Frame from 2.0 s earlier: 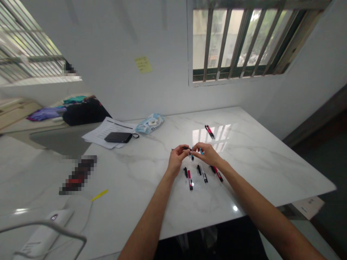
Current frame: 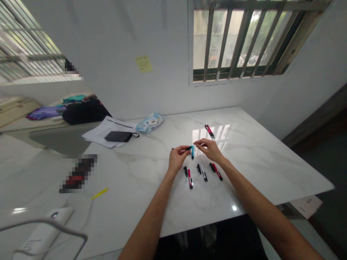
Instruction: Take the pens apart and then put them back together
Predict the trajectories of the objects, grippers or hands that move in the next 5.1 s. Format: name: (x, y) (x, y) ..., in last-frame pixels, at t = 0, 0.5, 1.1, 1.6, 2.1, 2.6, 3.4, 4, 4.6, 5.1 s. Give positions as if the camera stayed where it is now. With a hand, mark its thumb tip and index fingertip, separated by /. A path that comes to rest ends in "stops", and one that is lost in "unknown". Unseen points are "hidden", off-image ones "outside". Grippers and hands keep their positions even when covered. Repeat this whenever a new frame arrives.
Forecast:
thin pen ink refill: hidden hidden hidden (199, 137) (193, 136) (194, 139) (195, 143) (198, 145) stops
right hand: (197, 145)/(194, 145) (194, 147)/(194, 147) (201, 151)/(203, 149) (198, 139)/(197, 138) (190, 141)/(190, 140) (195, 151)/(194, 148) (200, 144)/(199, 144) (205, 138)/(204, 137) (203, 141)/(202, 140) (202, 143)/(201, 142)

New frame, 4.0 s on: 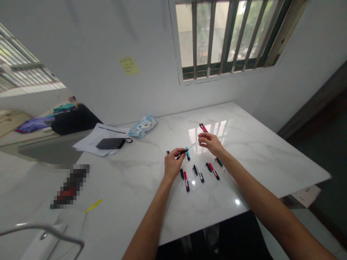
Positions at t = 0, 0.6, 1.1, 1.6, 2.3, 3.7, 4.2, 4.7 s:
black pen grip section: hidden hidden hidden hidden (198, 137) (193, 149) stops
right hand: (199, 139)/(198, 137) (196, 142)/(196, 141) (195, 144)/(195, 143) (195, 144)/(195, 143) (199, 139)/(199, 136) (193, 151)/(192, 147) (193, 148)/(195, 151) (193, 149)/(195, 151)

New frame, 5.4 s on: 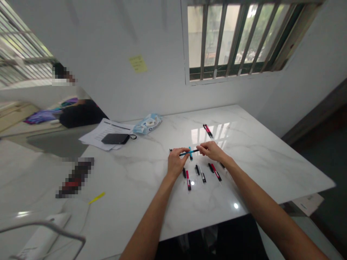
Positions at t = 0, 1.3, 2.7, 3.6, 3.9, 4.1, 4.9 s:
blue pen barrel: (187, 152) (204, 133) stops
black pen grip section: (195, 150) (201, 129) stops
black pen grip section: hidden (186, 153) (186, 153) (186, 148) (180, 147) (178, 147) (172, 147)
left hand: (189, 154)/(190, 151) (178, 150)/(182, 148) (177, 152)/(182, 148) (181, 149)/(181, 146) (183, 149)/(180, 145) (181, 149)/(179, 146) (176, 148)/(175, 144)
right hand: (197, 147)/(202, 155) (207, 139)/(205, 139) (189, 157)/(183, 148) (188, 152)/(182, 144) (186, 153)/(183, 144) (191, 151)/(190, 146) (193, 151)/(192, 147)

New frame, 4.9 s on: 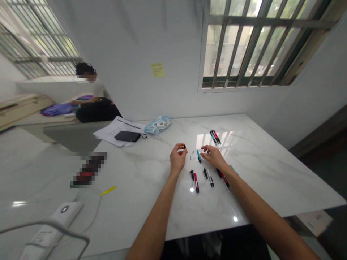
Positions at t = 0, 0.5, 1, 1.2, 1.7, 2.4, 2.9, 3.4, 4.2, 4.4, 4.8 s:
blue pen barrel: (199, 157) (199, 157) (199, 157) (199, 157) (199, 157) (199, 157) (199, 157) (200, 155) (189, 151) (187, 151) (192, 150)
black pen grip section: (183, 148) (186, 149) (195, 152) (194, 150) (194, 150) (195, 152) (195, 151) (190, 152) (184, 161) stops
left hand: (186, 149)/(185, 145) (187, 150)/(187, 147) (195, 152)/(197, 150) (195, 152)/(196, 149) (195, 152)/(197, 150) (197, 153)/(196, 148) (198, 152)/(194, 145) (192, 147)/(190, 144) (191, 148)/(187, 145) (189, 147)/(186, 144) (195, 152)/(194, 149)
right hand: (202, 154)/(201, 150) (195, 151)/(192, 149) (201, 150)/(201, 149) (201, 150)/(200, 149) (200, 150)/(199, 149) (201, 150)/(200, 155) (201, 148)/(202, 159) (202, 162)/(195, 146) (196, 156)/(194, 151) (195, 157)/(194, 157) (200, 148)/(198, 148)

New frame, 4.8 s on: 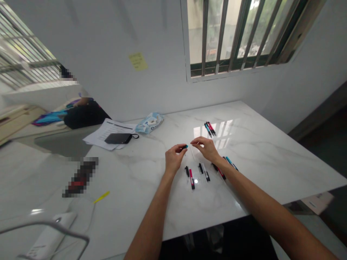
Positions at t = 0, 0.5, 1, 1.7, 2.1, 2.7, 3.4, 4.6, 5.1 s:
blue pen barrel: (184, 147) (186, 149) (183, 146) (187, 148) (182, 148) (175, 147) (182, 149) (183, 150) (181, 148)
black pen grip section: (178, 159) (178, 159) (178, 159) (178, 159) (178, 159) (178, 159) hidden (199, 136) (200, 141)
thin pen ink refill: (192, 152) (193, 156) (191, 148) (194, 144) (184, 137) (182, 139) (192, 143) (193, 144) (190, 144)
left hand: (188, 149)/(187, 145) (190, 150)/(189, 146) (187, 148)/(185, 144) (191, 150)/(190, 147) (184, 146)/(182, 142) (179, 146)/(179, 143) (185, 148)/(187, 146) (187, 149)/(187, 143) (183, 148)/(185, 146)
right hand: (192, 144)/(191, 144) (191, 145)/(190, 145) (196, 151)/(196, 150) (195, 141)/(195, 142) (192, 148)/(188, 147) (194, 147)/(191, 147) (197, 141)/(198, 139) (201, 137)/(200, 136) (198, 142)/(196, 139)

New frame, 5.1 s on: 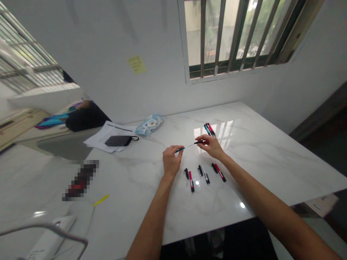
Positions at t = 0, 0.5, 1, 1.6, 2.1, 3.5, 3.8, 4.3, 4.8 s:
blue pen barrel: (180, 149) (180, 150) (185, 151) (185, 152) (184, 153) (188, 153) (196, 142) (204, 132) (203, 134)
black pen grip section: (199, 142) (200, 141) (195, 147) (193, 149) (193, 150) (193, 152) (188, 137) (202, 128) (199, 129)
left hand: (183, 150)/(184, 148) (183, 150)/(185, 148) (187, 152)/(189, 150) (188, 152)/(189, 150) (188, 153)/(188, 145) (188, 153)/(189, 145) (184, 149)/(182, 141) (176, 149)/(177, 144) (159, 146)/(162, 144)
right hand: (198, 144)/(196, 140) (199, 144)/(197, 141) (194, 149)/(193, 146) (194, 149)/(194, 147) (194, 149)/(196, 151) (194, 153)/(194, 152) (201, 146)/(200, 144) (208, 135)/(207, 135) (179, 154)/(176, 146)

